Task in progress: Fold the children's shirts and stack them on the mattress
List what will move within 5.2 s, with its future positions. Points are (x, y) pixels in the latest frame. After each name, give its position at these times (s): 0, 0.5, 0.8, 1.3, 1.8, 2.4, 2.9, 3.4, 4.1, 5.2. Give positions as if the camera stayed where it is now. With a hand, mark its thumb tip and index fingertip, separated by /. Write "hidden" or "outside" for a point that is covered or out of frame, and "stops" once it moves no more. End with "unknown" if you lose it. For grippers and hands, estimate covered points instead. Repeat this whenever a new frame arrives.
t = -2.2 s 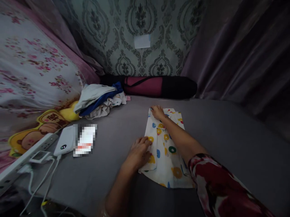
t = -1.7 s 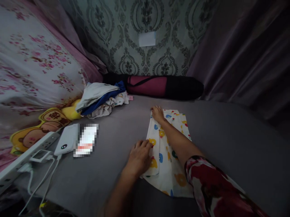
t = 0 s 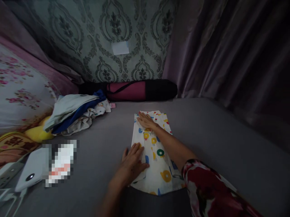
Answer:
white children's shirt with colorful letter print: (155, 152) (155, 152) (155, 152) (155, 152) (155, 152) (155, 152) (155, 152) (155, 150) (153, 137) (153, 136)
left hand: (146, 164)/(144, 148) (147, 165)/(144, 149) (149, 169)/(143, 148) (128, 143)/(132, 141) (123, 141)/(127, 138) (133, 145)/(136, 143) (140, 195)/(143, 173) (130, 180)/(140, 172) (133, 154)/(132, 154) (132, 152)/(131, 150)
right hand: (138, 118)/(139, 113) (146, 117)/(150, 113) (152, 118)/(155, 113) (144, 130)/(144, 123) (129, 160)/(131, 145) (153, 166)/(151, 148) (179, 196)/(169, 173) (186, 180)/(172, 168) (178, 154)/(175, 150) (177, 150)/(176, 148)

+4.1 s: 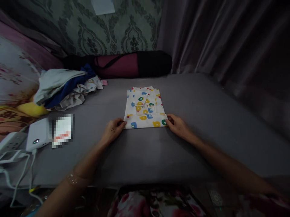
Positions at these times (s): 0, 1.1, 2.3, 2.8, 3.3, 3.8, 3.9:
left hand: (126, 122)/(126, 123) (126, 121)/(125, 120) (144, 123)/(143, 114) (143, 126)/(140, 115) (137, 123)/(132, 114) (142, 126)/(141, 117) (144, 128)/(144, 123)
right hand: (166, 121)/(164, 118) (166, 118)/(166, 117) (149, 125)/(142, 117) (152, 125)/(146, 117) (157, 120)/(154, 111) (156, 121)/(153, 111) (154, 123)/(149, 113)

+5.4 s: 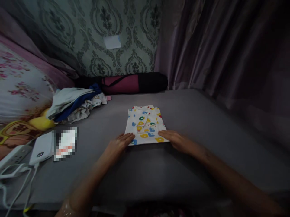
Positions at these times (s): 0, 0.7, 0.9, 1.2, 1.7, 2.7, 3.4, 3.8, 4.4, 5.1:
white children's shirt with colorful letter print: (146, 126) (145, 124) (145, 122) stops
left hand: (122, 146)/(135, 136) (128, 126)/(129, 123) (129, 119)/(130, 118) (130, 115)/(131, 116) (132, 115)/(130, 116) (129, 116)/(128, 117) (143, 118)/(141, 112) (143, 118)/(140, 113) (137, 117)/(132, 113) (138, 116)/(134, 112)
right hand: (172, 141)/(158, 134) (162, 122)/(159, 121) (160, 117)/(160, 118) (159, 113)/(159, 114) (158, 113)/(160, 114) (159, 112)/(160, 114) (145, 117)/(143, 112) (145, 119)/(143, 113) (151, 116)/(155, 111) (151, 114)/(153, 109)

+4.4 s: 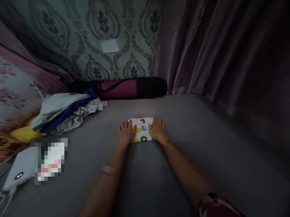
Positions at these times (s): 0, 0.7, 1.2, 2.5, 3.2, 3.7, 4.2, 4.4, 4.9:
left hand: (135, 126)/(130, 120) (136, 124)/(132, 119) (132, 125)/(131, 119) (117, 122)/(119, 118) (135, 127)/(136, 120) (139, 127)/(137, 122) (136, 126)/(131, 120) (136, 127)/(131, 121) (132, 122)/(132, 119)
right hand: (150, 124)/(155, 118) (150, 123)/(153, 116) (140, 126)/(142, 120) (122, 128)/(124, 120) (137, 127)/(138, 121) (141, 126)/(143, 120) (149, 124)/(153, 118) (149, 124)/(154, 118) (152, 120)/(152, 117)

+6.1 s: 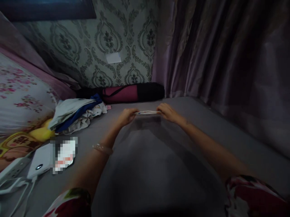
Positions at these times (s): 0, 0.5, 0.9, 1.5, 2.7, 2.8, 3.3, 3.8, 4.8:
white children's shirt with colorful letter print: (148, 113) (148, 126) stops
left hand: (135, 116)/(139, 113) (132, 137)/(142, 133) (145, 124)/(147, 118) (147, 123)/(146, 119) (142, 123)/(138, 119) (141, 122)/(137, 119) (138, 122)/(135, 119) (132, 125)/(132, 122) (126, 125)/(128, 121)
right hand: (160, 113)/(156, 113) (164, 133)/(157, 134) (151, 124)/(148, 118) (149, 124)/(148, 119) (153, 122)/(155, 117) (154, 122)/(156, 117) (155, 121)/(158, 116) (149, 122)/(151, 117) (136, 124)/(138, 119)

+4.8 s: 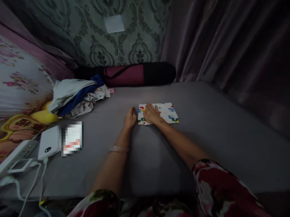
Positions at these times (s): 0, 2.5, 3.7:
white children's shirt with colorful letter print: (158, 114) (159, 114) (237, 119)
right hand: (143, 111)/(145, 105) (172, 115)/(170, 112) (261, 122)/(250, 114)

